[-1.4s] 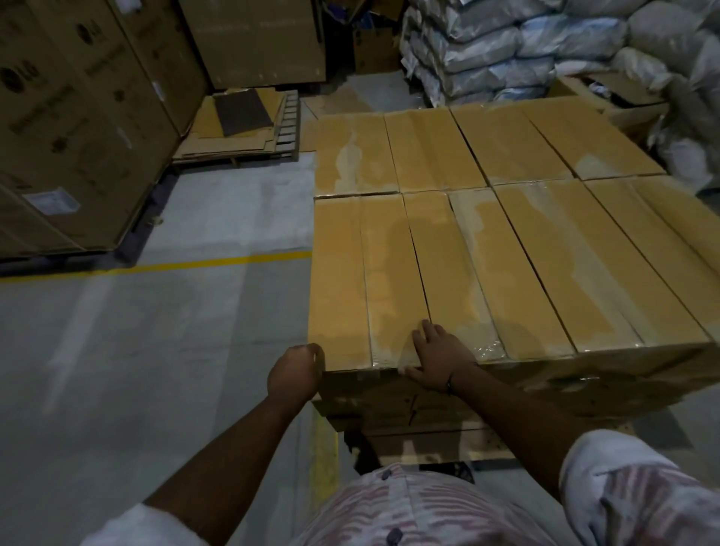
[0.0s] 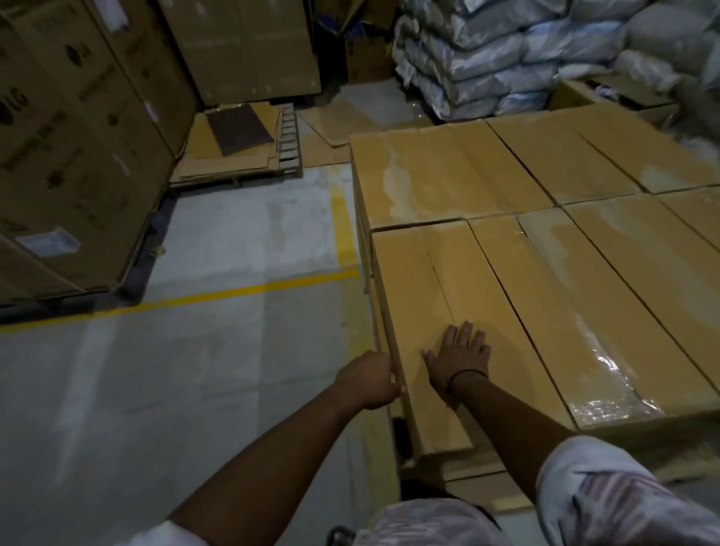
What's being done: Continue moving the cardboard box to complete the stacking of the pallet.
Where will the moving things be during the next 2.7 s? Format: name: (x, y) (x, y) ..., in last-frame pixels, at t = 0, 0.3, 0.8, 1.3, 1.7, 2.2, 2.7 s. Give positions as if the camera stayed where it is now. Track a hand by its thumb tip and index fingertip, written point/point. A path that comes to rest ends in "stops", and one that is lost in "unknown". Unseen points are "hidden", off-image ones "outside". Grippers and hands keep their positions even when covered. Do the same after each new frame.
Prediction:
small whitish scrap of tape: (394, 378) (358, 355) (338, 264) (333, 180) (350, 153) (358, 110) (388, 82)
left hand: (402, 385)/(394, 374) (368, 360)/(360, 348) (344, 267)/(342, 264) (336, 177)/(336, 175) (348, 148)/(354, 144) (361, 109)/(367, 113) (394, 79)/(397, 85)
right hand: (425, 348)/(455, 327) (398, 335)/(425, 314) (364, 260)/(378, 235) (353, 193)/(374, 176) (354, 147)/(379, 140) (376, 129)/(396, 125) (420, 150)/(436, 142)

